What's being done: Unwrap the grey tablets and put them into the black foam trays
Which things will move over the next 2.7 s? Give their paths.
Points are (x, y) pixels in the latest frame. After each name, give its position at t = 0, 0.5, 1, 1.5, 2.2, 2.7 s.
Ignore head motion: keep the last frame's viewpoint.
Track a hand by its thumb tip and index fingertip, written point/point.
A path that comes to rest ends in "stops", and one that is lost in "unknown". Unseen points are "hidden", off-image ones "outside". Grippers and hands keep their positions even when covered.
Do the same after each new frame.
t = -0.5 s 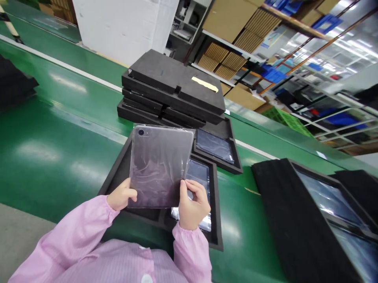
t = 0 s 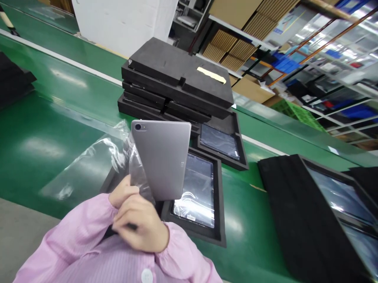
grey tablet: (162, 160) (165, 162) (157, 163) (171, 170) (170, 180) (175, 178)
clear plastic film: (100, 167) (71, 204) (156, 158) (168, 170) (165, 180) (159, 186)
left hand: (140, 192)/(141, 186) (139, 196)/(141, 190) (135, 191)/(140, 175) (138, 152)/(136, 143) (134, 141)/(133, 141) (120, 161)/(117, 158)
right hand: (114, 225)/(114, 235) (113, 277)/(123, 267) (170, 193)/(176, 182) (186, 197)/(185, 190) (192, 200)/(192, 191) (192, 197)/(191, 193)

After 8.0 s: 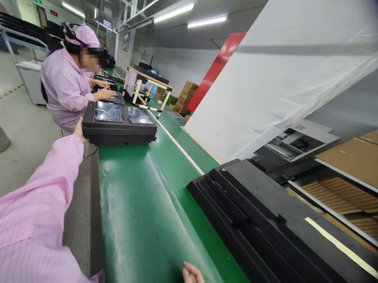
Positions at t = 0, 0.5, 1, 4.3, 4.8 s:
stack of black foam trays: (120, 131) (126, 133) (133, 143) (138, 155) (138, 155)
black foam sheet: (123, 116) (129, 117) (138, 124) (151, 160) (149, 166)
grey tablet with white label: (109, 112) (115, 114) (134, 126) (131, 160) (126, 160)
grey tablet with white label: (139, 116) (144, 115) (146, 115) (175, 159) (177, 162)
clear plastic film: (109, 112) (115, 114) (134, 126) (130, 160) (126, 160)
clear plastic film: (139, 116) (144, 115) (146, 115) (175, 159) (177, 162)
left hand: (84, 119)/(95, 128) (93, 128)/(105, 135) (123, 147)/(123, 149) (97, 210)/(97, 196) unknown

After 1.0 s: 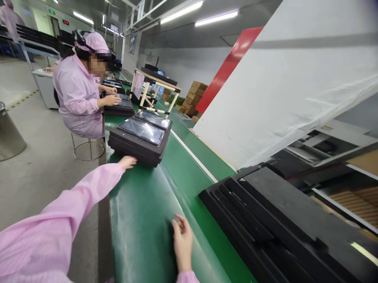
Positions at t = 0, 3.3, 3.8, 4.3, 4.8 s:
stack of black foam trays: (139, 147) (145, 159) stops
black foam sheet: (145, 128) (160, 168) (157, 174) (177, 276) outside
grey tablet with white label: (141, 130) (138, 168) (133, 167) (141, 222) outside
grey tablet with white label: (154, 119) (185, 167) (188, 169) outside outside
clear plastic film: (141, 130) (138, 167) (133, 166) (140, 220) outside
clear plastic film: (154, 119) (186, 167) (188, 169) outside outside
left hand: (129, 152)/(130, 154) (104, 223)/(104, 206) unknown
right hand: (174, 221)/(175, 218) (209, 173)/(209, 173) (228, 182)/(227, 179) outside unknown

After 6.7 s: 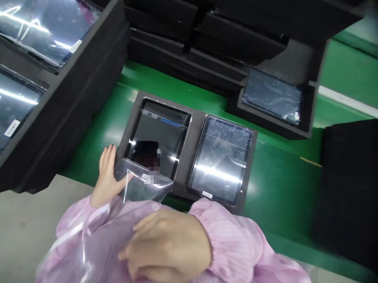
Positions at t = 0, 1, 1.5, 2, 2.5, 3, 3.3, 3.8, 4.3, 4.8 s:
grey tablet with white label: (157, 143) (157, 143) (157, 143) (157, 143) (157, 143) (157, 143) (155, 147) (152, 153) (149, 159) (284, 136)
grey tablet with white label: (221, 161) (221, 161) (221, 161) (221, 161) (222, 161) (199, 163) (154, 153) (154, 148) (150, 149) (240, 155)
clear plastic film: (112, 216) (150, 141) (150, 141) (150, 141) (150, 141) (150, 141) hidden hidden hidden hidden
clear plastic film: (221, 161) (221, 161) (224, 157) (275, 178) (226, 163) (204, 167) (156, 156) (154, 150) (150, 152) (251, 170)
left hand: (132, 171)/(115, 145) (185, 186)/(191, 165) (197, 183)/(193, 155) unknown
right hand: (135, 268)/(140, 275) (240, 136)/(242, 127) (231, 158)/(226, 158) (267, 188)/(278, 160) (228, 187)/(245, 174) (219, 180)/(223, 164) (174, 165)/(176, 158) (168, 152)/(184, 138) (170, 152)/(179, 138) (207, 162)/(203, 157)

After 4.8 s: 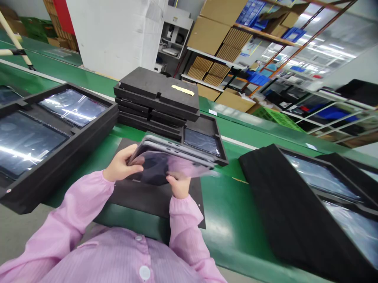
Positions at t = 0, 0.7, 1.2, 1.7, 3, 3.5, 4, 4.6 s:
grey tablet with white label: (176, 149) (172, 162) (183, 170) (176, 166) (181, 172) (181, 172) (173, 169) (165, 152)
grey tablet with white label: (171, 163) (164, 162) (172, 170) (167, 166) (170, 172) (170, 173) (163, 173) (157, 153)
clear plastic film: (171, 165) (161, 164) (171, 167) (167, 163) (170, 168) (171, 168) (164, 173) (158, 154)
left hand: (145, 166)/(141, 161) (160, 128)/(163, 135) (172, 139)/(175, 138) (167, 135)/(167, 140) (168, 143)/(174, 140) (168, 145)/(175, 141) (152, 128)/(156, 139) (160, 111)/(162, 123)
right hand: (161, 172)/(161, 173) (153, 198)/(171, 155) (179, 183)/(183, 150) (169, 193)/(178, 147) (173, 212)/(181, 154) (166, 211)/(177, 153) (166, 196)/(171, 159) (160, 204)/(156, 170)

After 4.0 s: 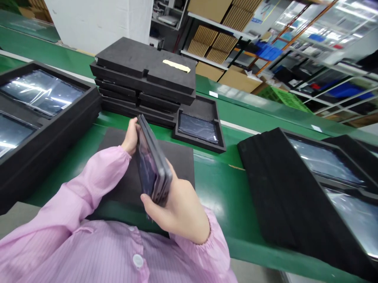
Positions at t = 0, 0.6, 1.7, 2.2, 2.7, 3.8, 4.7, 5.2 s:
grey tablet with white label: (158, 161) (150, 143) (159, 149) (163, 152) (169, 158) (165, 154) (173, 170) (184, 161)
grey tablet with white label: (149, 165) (143, 143) (150, 151) (153, 154) (154, 157) (152, 153) (158, 167) (165, 160)
clear plastic film: (147, 167) (140, 145) (146, 153) (150, 155) (153, 157) (149, 153) (156, 167) (163, 160)
left hand: (136, 114)/(142, 127) (143, 92)/(147, 107) (152, 99)/(154, 111) (161, 107)/(162, 115) unknown
right hand: (145, 194)/(154, 151) (143, 199)/(141, 163) (147, 188)/(150, 174) (148, 182)/(157, 179) (150, 180)/(157, 181) (149, 204)/(152, 173) (156, 191)/(157, 156) (161, 185)/(167, 144)

